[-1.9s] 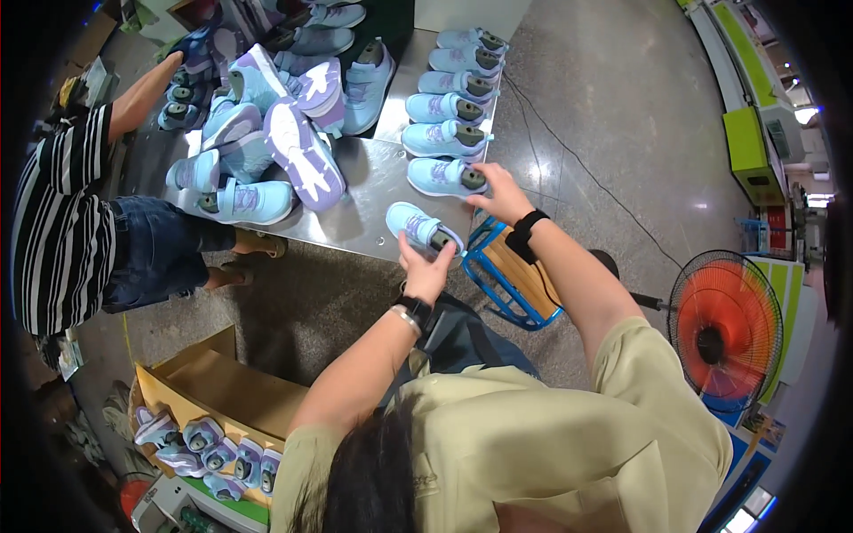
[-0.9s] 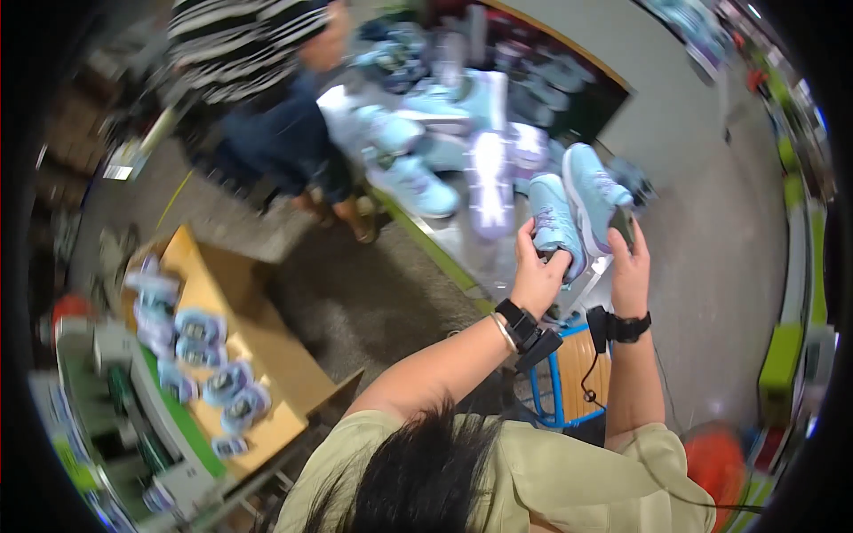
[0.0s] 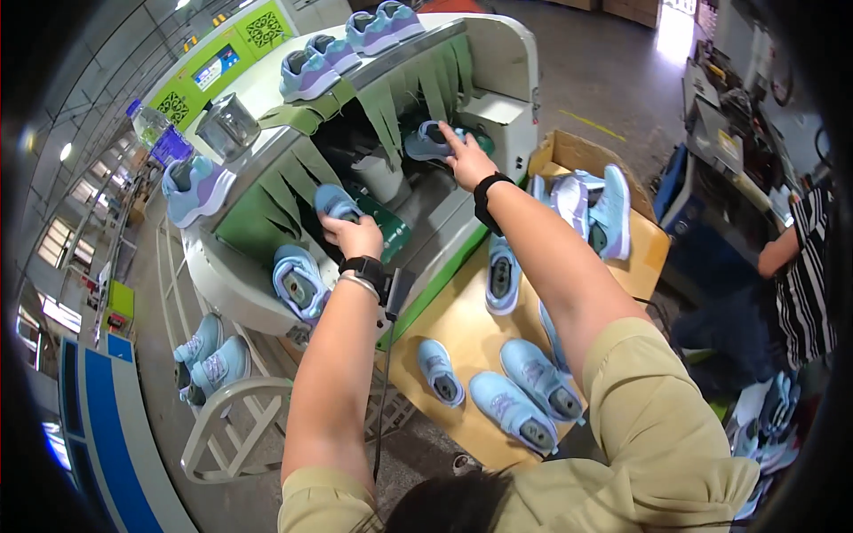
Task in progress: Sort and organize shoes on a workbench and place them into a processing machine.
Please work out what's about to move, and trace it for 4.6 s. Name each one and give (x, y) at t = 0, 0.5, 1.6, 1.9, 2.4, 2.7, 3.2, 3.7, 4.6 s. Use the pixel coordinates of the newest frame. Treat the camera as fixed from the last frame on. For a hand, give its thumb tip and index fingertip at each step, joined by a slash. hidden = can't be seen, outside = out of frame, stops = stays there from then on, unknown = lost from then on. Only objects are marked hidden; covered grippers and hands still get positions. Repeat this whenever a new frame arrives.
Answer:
light blue strap sneaker: (339, 207) (353, 230) hidden hidden hidden hidden hidden hidden hidden
light blue strap sneaker: (433, 140) (448, 152) hidden hidden hidden hidden hidden hidden hidden
light blue strap sneaker: hidden hidden (687, 464) (686, 475) (691, 479) (682, 482) (683, 482) (686, 486) hidden
large blue and purple sneaker: (696, 526) (696, 526) (696, 526) (696, 526) outside outside hidden hidden hidden
left hand: (361, 213)/(319, 212) (536, 359)/(521, 306) (707, 459)/(696, 426) (699, 467)/(692, 433) (702, 473)/(695, 439) (697, 476)/(688, 441) (696, 473)/(690, 440) (688, 476)/(689, 444) (736, 451)/(724, 442)
right hand: (450, 156)/(442, 128) (603, 402)/(602, 388) outside unknown

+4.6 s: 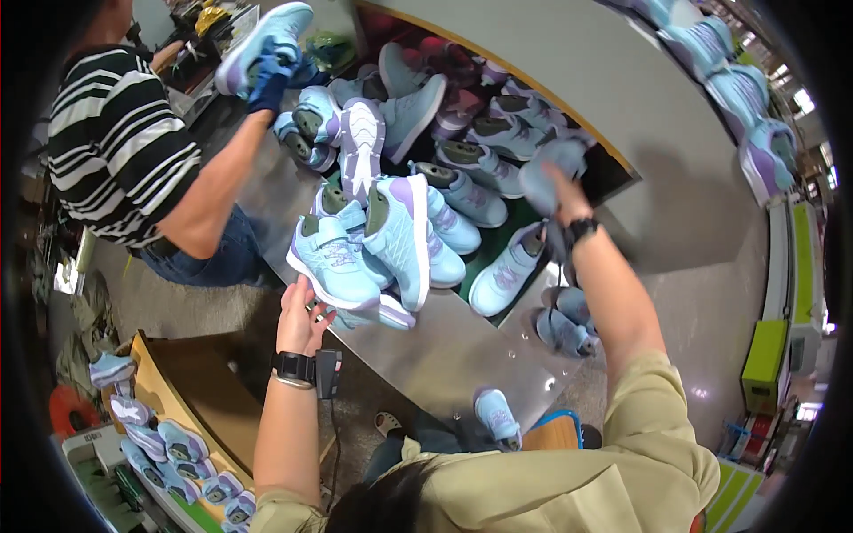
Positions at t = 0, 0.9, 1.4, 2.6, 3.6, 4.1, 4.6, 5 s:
small light blue sneaker: (497, 417) (497, 417) (497, 417) (497, 417) (482, 404) (507, 352) (497, 391) (497, 391)
light blue strap sneaker: (567, 331) (567, 331) (567, 331) (567, 331) (567, 331) (573, 299) (445, 420) outside
light blue strap sneaker: (584, 305) (584, 305) (584, 305) (584, 305) (584, 305) (592, 287) (375, 459) (200, 522)
large blue and purple sneaker: (401, 240) (401, 240) (401, 240) (513, 255) hidden hidden hidden hidden
large blue and purple sneaker: hidden (489, 273) (499, 79) hidden hidden hidden hidden hidden
blue sneaker with purple sole: (373, 312) (373, 312) (352, 300) (334, 257) (334, 257) hidden hidden hidden
left hand: (298, 273)/(302, 275) (292, 300)/(278, 295) (320, 303)/(334, 301) (344, 327)/(333, 308) (488, 420)/(457, 391) (539, 370)/(511, 345) (410, 496)/(378, 456) outside/(219, 530)
right hand: (545, 168)/(567, 166) (503, 311)/(494, 290) (474, 181)/(459, 166) (499, 285)/(524, 249) (497, 434)/(495, 396) (587, 323)/(592, 285) (462, 461)/(454, 412) outside/(196, 506)

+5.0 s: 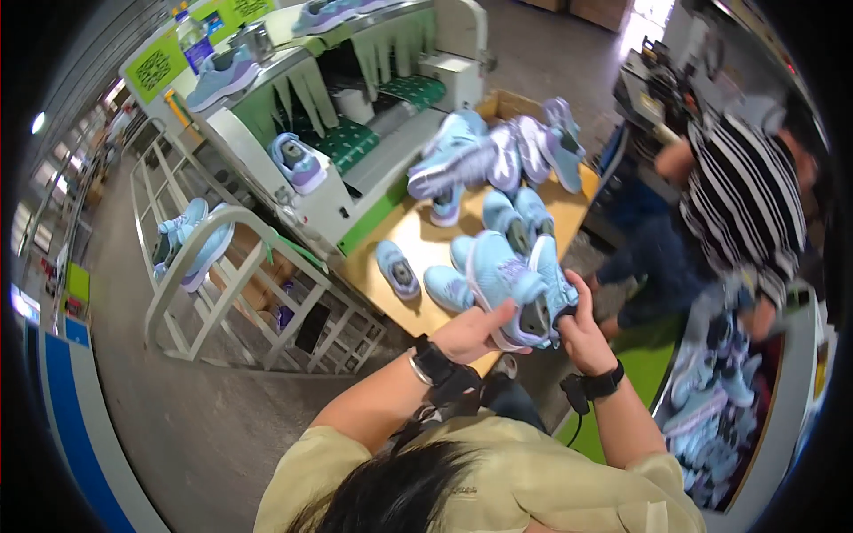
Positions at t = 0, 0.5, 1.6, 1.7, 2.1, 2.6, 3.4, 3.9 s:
small light blue sneaker: (628, 508) (628, 508) (628, 508) (628, 508) (628, 508) (645, 499) (417, 232) hidden
light blue strap sneaker: (504, 282) (324, 148) hidden hidden hidden hidden hidden hidden
light blue strap sneaker: (550, 276) (398, 77) hidden hidden hidden hidden hidden hidden
light blue strap sneaker: outside outside outside (658, 531) (653, 532) (632, 459) (375, 357) (434, 203)
light blue strap sneaker: outside outside outside (668, 532) outside (636, 471) (405, 341) (441, 204)
left hand: (507, 302)/(530, 299) (314, 150)/(342, 142) (637, 418)/(635, 426) (627, 449)/(621, 456) (602, 449)/(595, 449) (605, 450)/(612, 452) (346, 375)/(372, 335) (455, 238)/(446, 223)
right hand: (553, 321)/(565, 273) (414, 102)/(397, 80) outside outside outside (632, 505)/(654, 497) (425, 258)/(424, 225) (468, 215)/(454, 194)

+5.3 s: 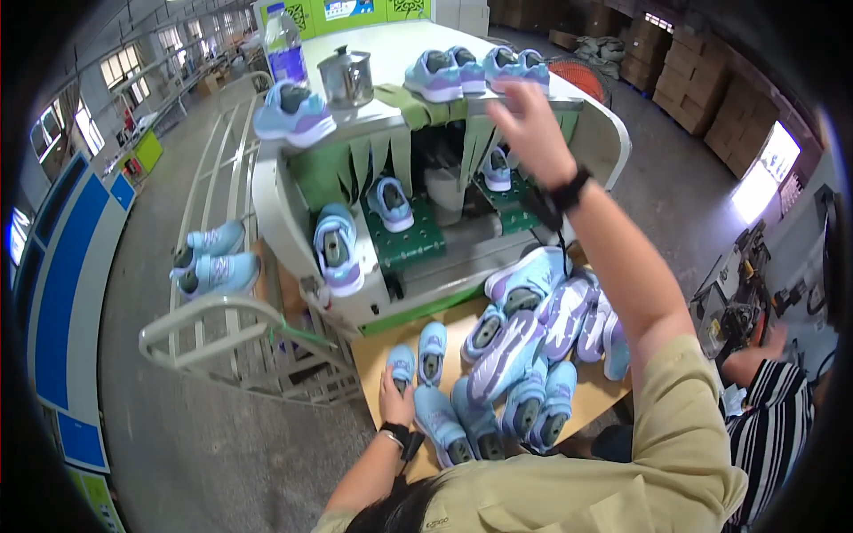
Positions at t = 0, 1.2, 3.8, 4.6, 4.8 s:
blue sneaker with purple heel: (433, 76) (424, 230) hidden hidden hidden
blue sneaker with purple heel: (467, 71) (491, 194) hidden hidden hidden
blue sneaker with purple heel: (504, 68) (504, 68) hidden (429, 264) (431, 250)
blue sneaker with purple heel: (533, 69) (533, 69) (586, 107) (540, 220) (513, 203)
left hand: (411, 388)/(389, 366) (391, 207)/(426, 209) (348, 349)/(345, 346) (430, 295)/(404, 263) (434, 275)/(408, 247)
right hand: (489, 110)/(495, 87) (502, 196)/(516, 200) (592, 118)/(590, 105) (538, 254)/(561, 230) (513, 228)/(533, 207)

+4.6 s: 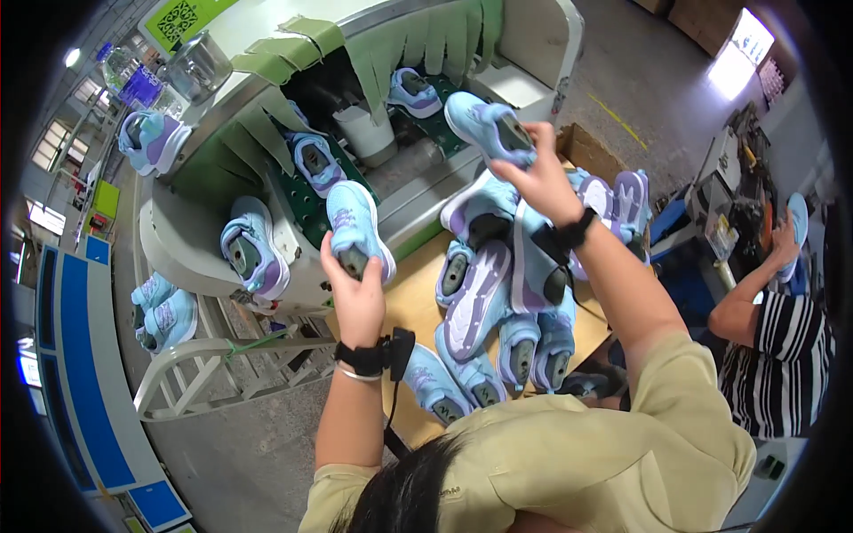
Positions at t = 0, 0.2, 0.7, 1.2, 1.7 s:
blue sneaker with purple heel: (356, 229) (358, 210) (328, 196) (348, 179) (348, 179)
blue sneaker with purple heel: (488, 129) (452, 116) (439, 102) (458, 92) (458, 92)
large blue and purple sneaker: hidden hidden hidden (652, 243) (655, 209)
light blue sneaker: (554, 340) (554, 340) (554, 340) (554, 340) (568, 314)
left hand: (374, 261)/(335, 232) (375, 234)/(335, 211) (344, 207)/(306, 190) (585, 247)/(591, 191) (577, 333)/(581, 294)
right hand: (497, 173)/(520, 135) (460, 145)/(480, 113) (452, 148)/(475, 106) (612, 355)/(623, 351) (623, 207)/(648, 189)

